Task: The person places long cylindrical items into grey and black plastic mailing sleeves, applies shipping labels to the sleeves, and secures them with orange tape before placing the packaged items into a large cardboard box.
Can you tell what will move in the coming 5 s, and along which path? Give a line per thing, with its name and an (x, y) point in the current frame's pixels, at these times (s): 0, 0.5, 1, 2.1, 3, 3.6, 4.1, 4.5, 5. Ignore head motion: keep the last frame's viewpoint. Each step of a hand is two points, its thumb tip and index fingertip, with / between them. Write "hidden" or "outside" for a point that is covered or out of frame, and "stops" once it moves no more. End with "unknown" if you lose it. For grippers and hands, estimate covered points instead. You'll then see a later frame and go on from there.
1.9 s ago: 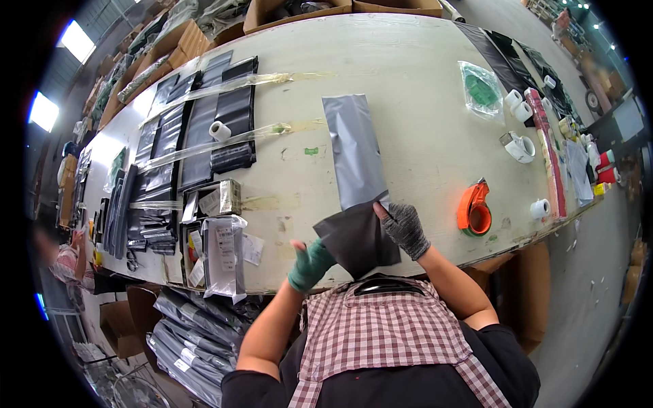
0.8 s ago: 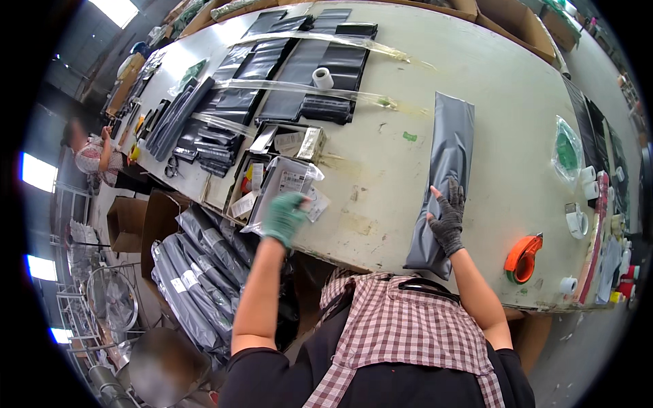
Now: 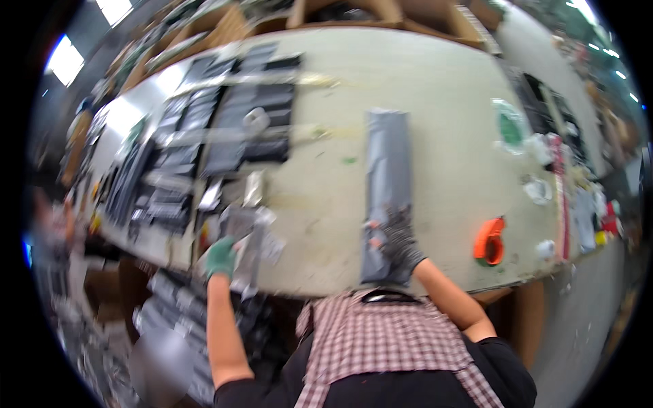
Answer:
grey plastic mailing sleeve: (388, 194) (394, 190) (394, 190) (394, 190) (394, 190) (394, 190) (394, 190) (401, 199) (397, 226)
white shipping label: (235, 243) (396, 205) (385, 216) (384, 236) (376, 222) (438, 162) (384, 172) (368, 233) (368, 233)
orange tape dispenser: (490, 242) (490, 242) (490, 242) (490, 242) (490, 242) (490, 242) (490, 242) (490, 242) (483, 228)
left hand: (240, 245)/(233, 245) (360, 250)/(356, 239) (366, 253)/(366, 254) (374, 252)/(376, 255) (376, 257)/(371, 254) (278, 335)/(277, 337) (292, 315)/(288, 316) (393, 263)/(387, 241) (372, 290)/(369, 257)
right hand: (375, 241)/(376, 224) (392, 212)/(386, 212) (388, 222)/(384, 222) (383, 255)/(380, 248) (381, 258)/(381, 250) (431, 178)/(432, 177) (372, 196)/(368, 186) (382, 230)/(376, 211) (463, 240)/(476, 241)

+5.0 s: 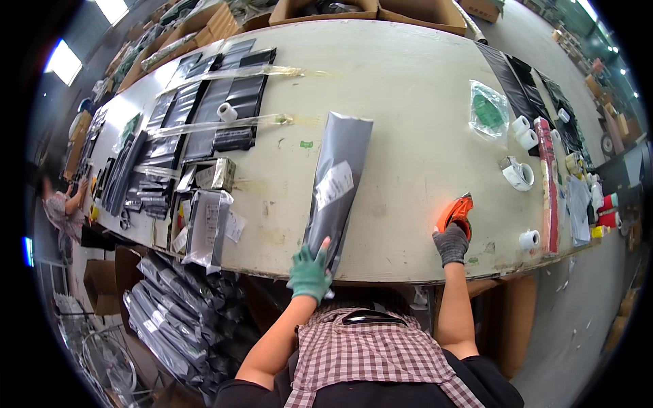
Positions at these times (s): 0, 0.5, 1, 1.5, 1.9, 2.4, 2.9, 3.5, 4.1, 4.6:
grey plastic mailing sleeve: (333, 202) (318, 249) (279, 297) (317, 249) (300, 247) (270, 244) (341, 260) (358, 265) (333, 267) (233, 315)
orange tape dispenser: (456, 217) (431, 236) (333, 324) (354, 305) (322, 309) (273, 307) (286, 296) (357, 312) (445, 249) (465, 218)
left hand: (330, 272)/(325, 238) (317, 236)/(298, 223) (300, 295)/(315, 301) (309, 281)/(309, 284) (294, 274)/(315, 281) (289, 298)/(273, 292) (317, 307)/(299, 291) (323, 305)/(314, 296) (344, 288)/(337, 264) (285, 321)/(250, 283)
right hand: (434, 229)/(450, 231) (420, 260)/(430, 249) (359, 342)/(345, 328) (363, 308)/(376, 305) (330, 311)/(352, 305) (292, 314)/(302, 306) (302, 295)/(305, 296) (365, 318)/(374, 314) (448, 248)/(457, 246) (454, 230)/(465, 214)

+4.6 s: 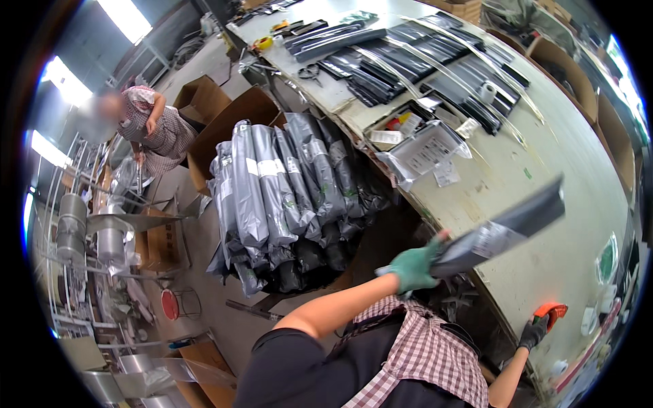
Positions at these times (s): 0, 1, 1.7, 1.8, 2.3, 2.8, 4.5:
grey plastic mailing sleeve: (480, 243) (284, 175) (290, 166) (291, 165) (295, 159) stops
orange tape dispenser: (550, 315) (548, 312) (568, 305) stops
left hand: (433, 279)/(444, 227) (335, 202)/(326, 184) (489, 269)/(494, 257) (494, 268)/(501, 259) (500, 275)/(508, 264) (500, 262)/(511, 251) (411, 170)/(417, 165)
right hand: (534, 319)/(549, 313) (527, 315)/(538, 311) (565, 353)/(579, 358) (562, 361)/(580, 360) (569, 362)/(581, 362) (551, 282)/(555, 266) unknown

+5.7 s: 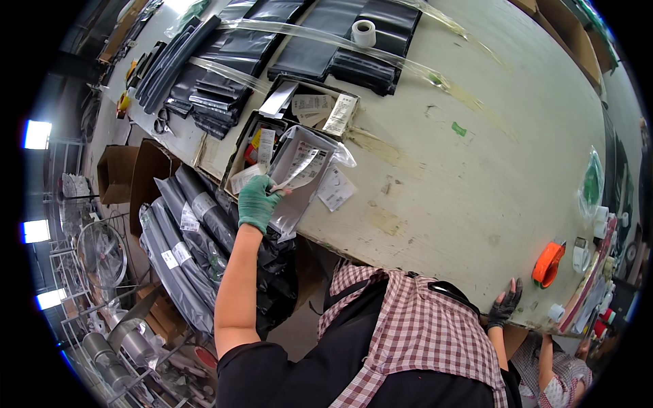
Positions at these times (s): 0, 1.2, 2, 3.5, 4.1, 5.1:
grey plastic-wrapped roll: hidden hidden (452, 382) (444, 374) outside (525, 268)
red plastic-wrapped roll: hidden hidden (444, 377) (425, 359) outside (516, 235)
left hand: (283, 192)/(270, 191) (550, 230)/(549, 230) (436, 353)/(437, 351) (437, 355)/(445, 351) outside/(458, 401) (466, 291)/(463, 243)
right hand: (505, 293)/(515, 279) (496, 293)/(509, 285) (400, 373)/(399, 370) (431, 353)/(422, 349) outside/(439, 402) (492, 287)/(524, 274)

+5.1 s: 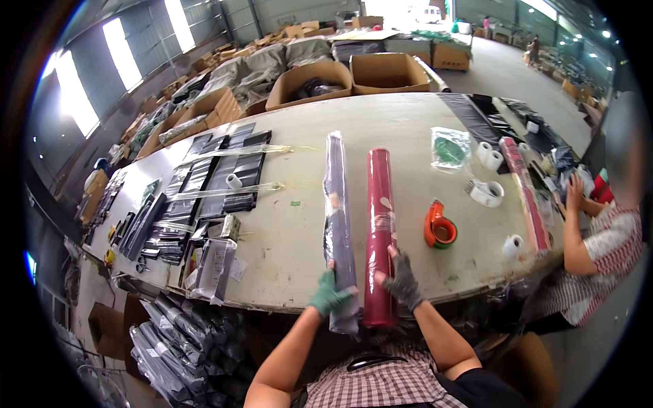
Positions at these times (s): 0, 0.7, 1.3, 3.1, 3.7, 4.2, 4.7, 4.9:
grey plastic-wrapped roll: (339, 230) (363, 184) (342, 224) (327, 243) (332, 258) (345, 240) (354, 225) (361, 213)
red plastic-wrapped roll: (381, 235) (395, 189) stops
left hand: (355, 291)/(329, 262) (384, 236)/(359, 219) (366, 252)/(373, 245) (340, 256)/(340, 260) (314, 248)/(335, 252) (328, 212)/(343, 220) (353, 211)/(356, 213) (364, 213)/(349, 213)
right hand: (377, 276)/(392, 246) (401, 213)/(406, 196) (390, 320)/(400, 286) (375, 330)/(388, 307) (408, 332)/(399, 332) (411, 294)/(383, 297) (388, 322)/(381, 314) (395, 294)/(391, 293)

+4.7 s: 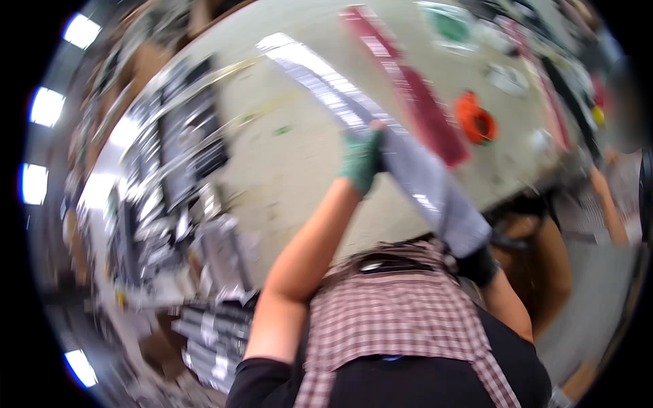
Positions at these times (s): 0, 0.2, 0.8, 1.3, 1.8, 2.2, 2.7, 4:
grey plastic-wrapped roll: (383, 138) (363, 128) (289, 118) (283, 103) (272, 94) (304, 88) (319, 91) (304, 88)
plastic-lined label tray: (222, 255) (222, 255) (222, 255) (222, 255) (220, 254) (234, 258) (246, 250) (232, 255)
left hand: (382, 122)/(377, 119) (398, 121)/(363, 120) (326, 259)/(335, 248) (246, 257)/(241, 258) (213, 254)/(209, 252) (226, 279)/(221, 266) (249, 265)/(245, 254) (217, 262)/(216, 264)
right hand: (450, 249)/(439, 240) (461, 221)/(447, 216) (426, 160)/(411, 164) (416, 164)/(404, 169) (413, 151)/(398, 159) (439, 149)/(428, 152) (433, 148)/(424, 153) (418, 100)/(421, 101)

